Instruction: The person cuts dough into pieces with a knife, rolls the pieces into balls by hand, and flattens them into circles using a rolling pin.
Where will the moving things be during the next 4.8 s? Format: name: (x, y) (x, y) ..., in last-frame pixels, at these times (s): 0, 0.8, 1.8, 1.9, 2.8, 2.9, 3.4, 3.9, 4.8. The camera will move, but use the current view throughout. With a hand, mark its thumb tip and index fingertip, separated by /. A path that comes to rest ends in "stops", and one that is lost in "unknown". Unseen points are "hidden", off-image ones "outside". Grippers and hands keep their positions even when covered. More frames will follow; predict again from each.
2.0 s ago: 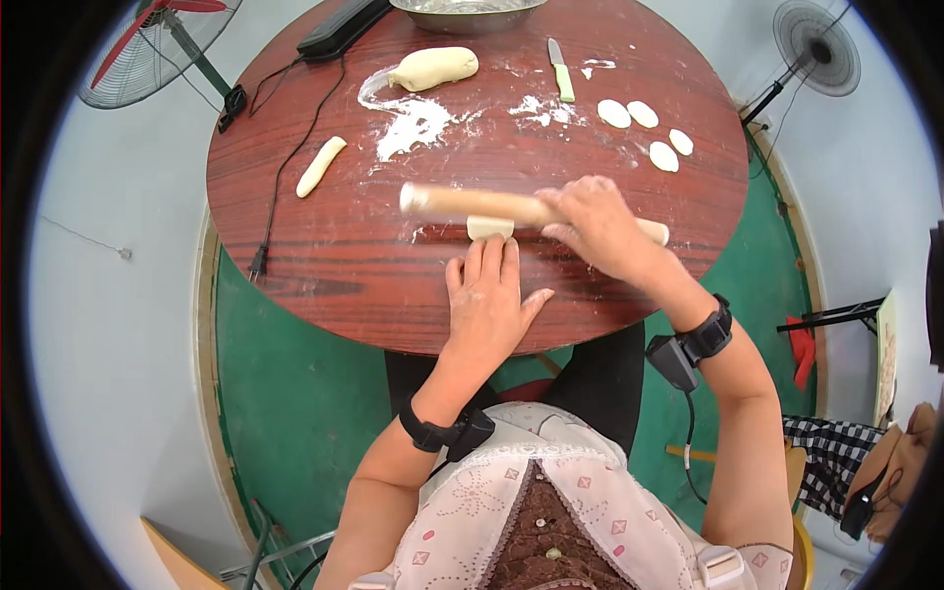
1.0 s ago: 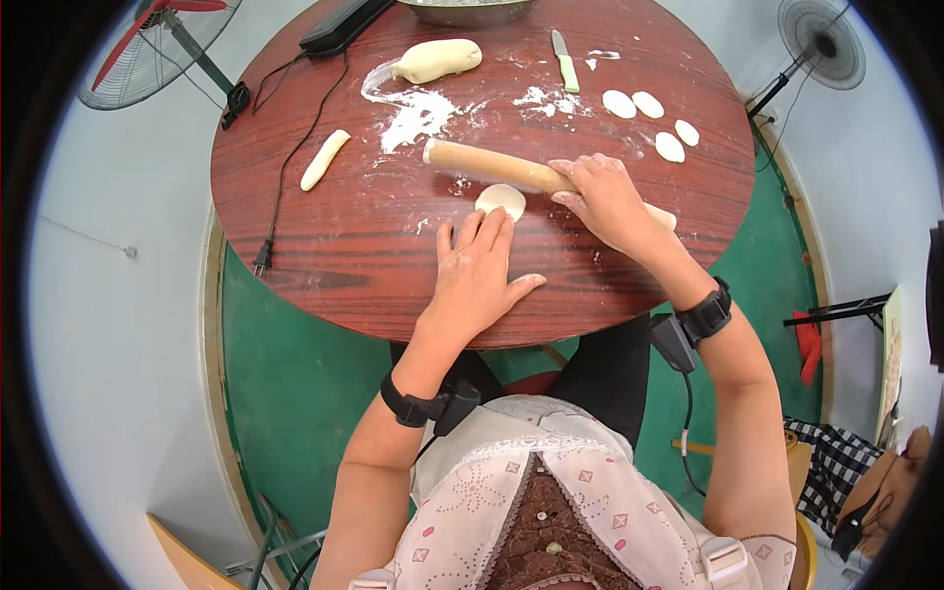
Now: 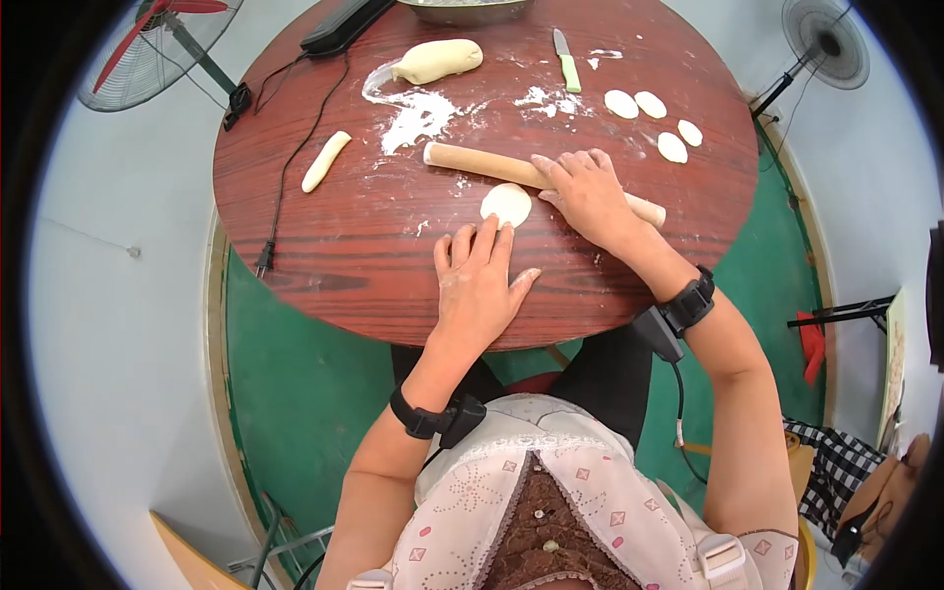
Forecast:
wooden rolling pin: (546, 178) (532, 188) (547, 226) (539, 225) (542, 203) (526, 236) (522, 230) (540, 179) (570, 199)
flat round dough wrapper: (506, 205) (509, 202) (518, 226) stops
left hand: (530, 273)/(509, 229) (525, 272)/(498, 228) (535, 306)/(520, 254) (538, 305)/(520, 255) (533, 301)/(516, 254) (536, 305)/(517, 258) (536, 305)/(517, 256) (541, 304)/(518, 250) (513, 280)/(489, 237)
right hand: (545, 194)/(535, 157) (524, 170)/(515, 141) (559, 240)/(552, 205) (544, 234)/(538, 202) (550, 221)/(534, 188) (542, 241)/(525, 211) (528, 240)/(519, 202) (532, 194)/(515, 163) (576, 220)/(571, 180)

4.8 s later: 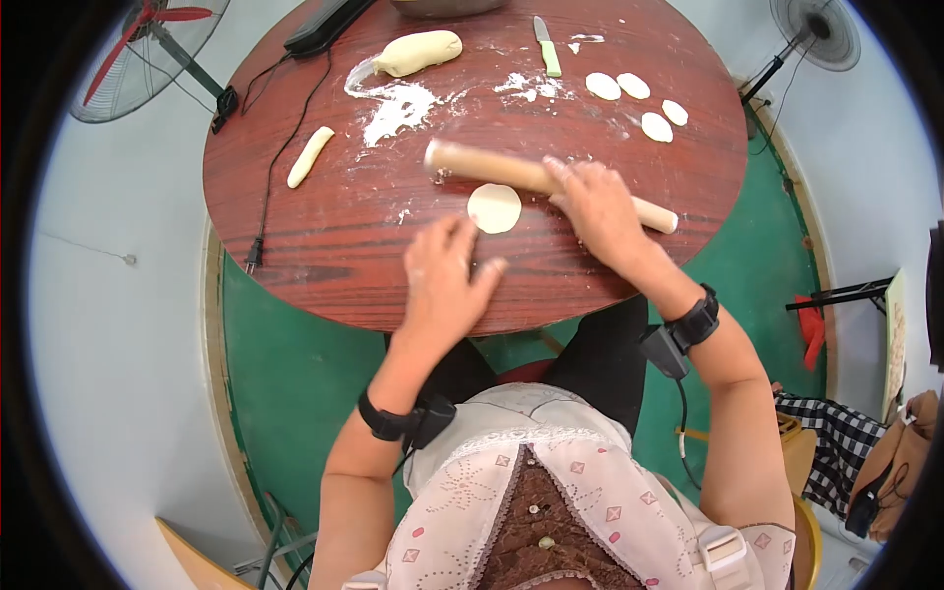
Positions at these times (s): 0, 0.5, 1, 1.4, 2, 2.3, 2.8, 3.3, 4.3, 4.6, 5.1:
wooden rolling pin: (553, 181) (595, 171) (595, 173) (587, 173) (587, 173) (577, 165) (519, 181) (515, 186) (523, 219) (525, 217) (541, 197)
flat round dough wrapper: (494, 208) (494, 230) (479, 211) (438, 141) (452, 170) (401, 188) (468, 205) (473, 213) (473, 213) (489, 215) (503, 222)
left hand: (495, 264)/(469, 221) (500, 207)/(483, 199) (463, 192)/(445, 196) (434, 153)/(433, 146) (451, 217)/(425, 167) (436, 230)/(383, 185) (503, 293)/(478, 219) (480, 278)/(447, 238) (519, 302)/(493, 254) (502, 286)/(481, 237) (533, 296)/(508, 248)
right hand: (558, 201)/(551, 161) (595, 180)/(595, 151) (597, 181)/(597, 152) (598, 182)/(598, 152) (577, 183)/(577, 153) (568, 177)/(570, 144) (523, 198)/(509, 163) (506, 183)/(503, 153) (522, 230)/(510, 190) (513, 238)/(512, 189) (532, 205)/(530, 170)

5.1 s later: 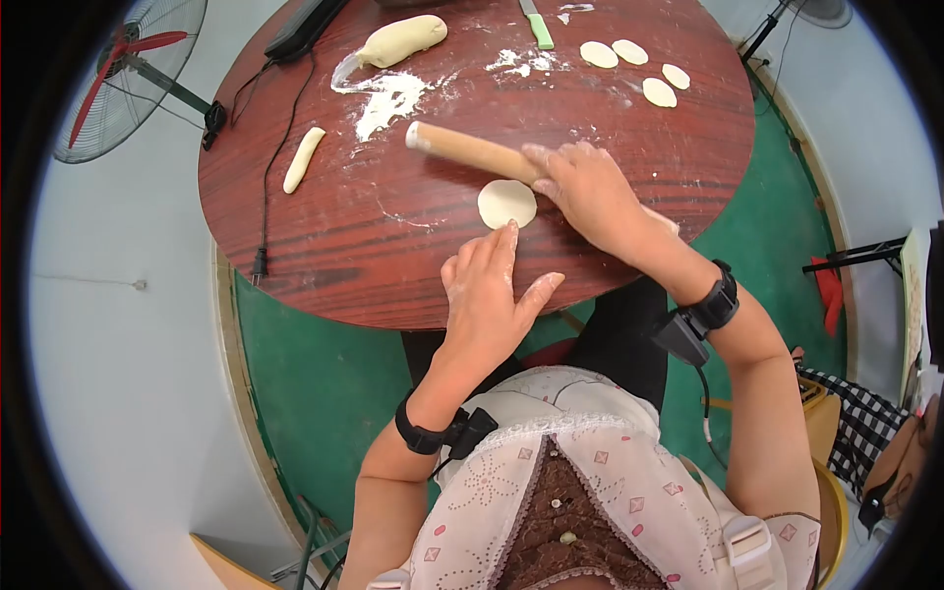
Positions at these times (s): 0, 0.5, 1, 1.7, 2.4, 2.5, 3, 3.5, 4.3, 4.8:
wooden rolling pin: (546, 174) (548, 194) (562, 168) (552, 209) (551, 239) (554, 224) (577, 143) stops
flat round dough wrapper: (507, 205) (508, 203) (504, 206) (513, 215) (513, 215) (513, 215) (516, 220) (496, 234) (600, 151) (702, 118)
left hand: (547, 280)/(516, 231) (521, 277)/(508, 226) (534, 275)/(511, 226) (480, 250)/(465, 229) (408, 234)/(402, 216) (416, 221)/(407, 204) (499, 214)/(488, 202) (481, 227)/(476, 215) (617, 123)/(611, 115) (660, 84)/(649, 73)
right hand: (538, 184)/(532, 147) (536, 209)/(533, 164) (556, 188)/(546, 146) (534, 234)/(539, 176) (560, 265)/(543, 232) (568, 244)/(559, 206) (575, 156)/(582, 123) (586, 162)/(588, 131) (597, 159)/(596, 142) (595, 157)/(595, 145)

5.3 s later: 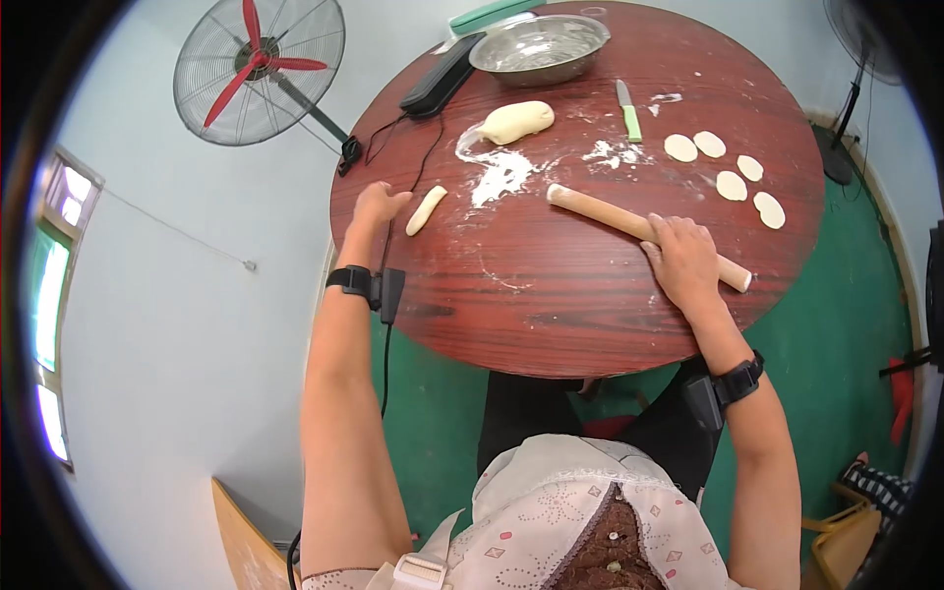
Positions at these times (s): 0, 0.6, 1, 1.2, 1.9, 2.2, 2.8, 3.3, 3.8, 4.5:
thin dough strip: (425, 209) (480, 255) (506, 277) (506, 276) (508, 273) (508, 274) (508, 273) (508, 275) (506, 277) (428, 213)
green-handled knife: (628, 111) (628, 111) (626, 108) (627, 109) (546, 257) (540, 266) (539, 269) (540, 269) (541, 273) (584, 225)
left hand: (408, 192)/(389, 186) (493, 239)/(491, 232) (511, 284)/(501, 263) (512, 278)/(504, 260) (512, 274)/(507, 259) (513, 273)/(509, 260) (513, 274)/(510, 259) (512, 272)/(509, 261) (511, 276)/(498, 260) (450, 209)/(436, 189)
right hand: (647, 244)/(654, 216) (630, 178)/(640, 164) (624, 124)/(636, 117) (632, 117)/(638, 115) (570, 289)/(561, 251) (569, 300)/(550, 267) (578, 302)/(548, 267) (579, 301)/(546, 268) (583, 300)/(550, 269) (604, 261)/(605, 231)

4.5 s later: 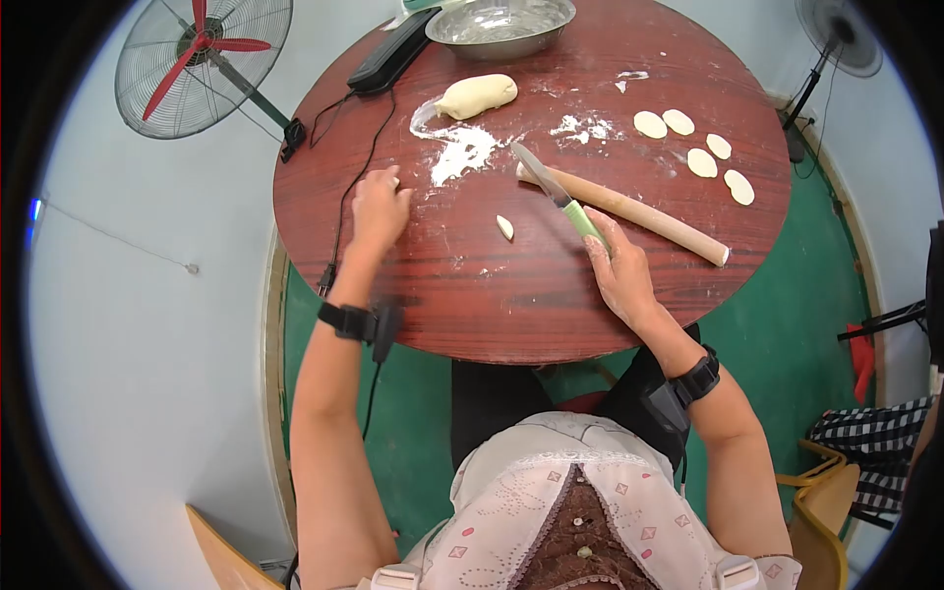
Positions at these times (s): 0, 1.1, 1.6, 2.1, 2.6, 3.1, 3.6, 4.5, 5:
green-handled knife: (565, 202) (615, 110) (605, 110) stops
small dough piece: (504, 227) (480, 138) (486, 145) (514, 150) (520, 163) (525, 164) (523, 157) (444, 169) (451, 168)
left hand: (408, 189)/(392, 168) (478, 133)/(489, 130) (486, 139)/(499, 133) (512, 145)/(526, 144) (524, 158)/(533, 146) (525, 162)/(531, 152) (522, 159)/(527, 149) (447, 164)/(446, 164) (439, 164)/(437, 156)
right hand: (586, 239)/(586, 208) (620, 111)/(625, 107) (507, 150)/(508, 119) (513, 170)/(514, 146) (515, 192)/(512, 168) (514, 188)/(510, 162) (513, 184)/(513, 153) (522, 180)/(523, 146) (526, 174)/(528, 148)

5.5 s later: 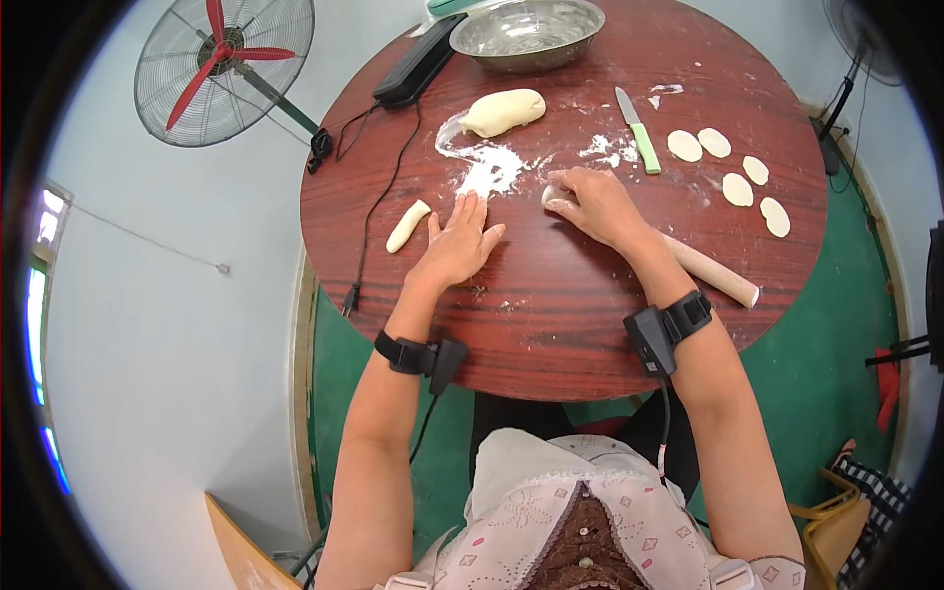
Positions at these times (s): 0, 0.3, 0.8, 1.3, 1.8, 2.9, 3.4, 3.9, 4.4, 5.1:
small dough piece: (471, 207) (469, 212) (465, 220) (477, 213) (462, 214) hidden (466, 217) (468, 218) (467, 215) (507, 207)
left hand: (498, 229)/(478, 198) (479, 209)/(479, 194) (463, 222)/(468, 204) (468, 211)/(468, 209) (455, 204)/(449, 193) (495, 245)/(467, 209) (487, 255)/(464, 213) (488, 249)/(463, 210) (467, 213)/(455, 204) (499, 202)/(494, 191)
right hand: (553, 202)/(555, 179) (552, 200)/(555, 177) (554, 201)/(556, 179) (555, 206)/(559, 188) (555, 206)/(557, 187) (555, 205)/(556, 185) (555, 205)/(556, 186) (553, 206)/(556, 187) (553, 213)/(553, 188) (522, 200)/(531, 181)

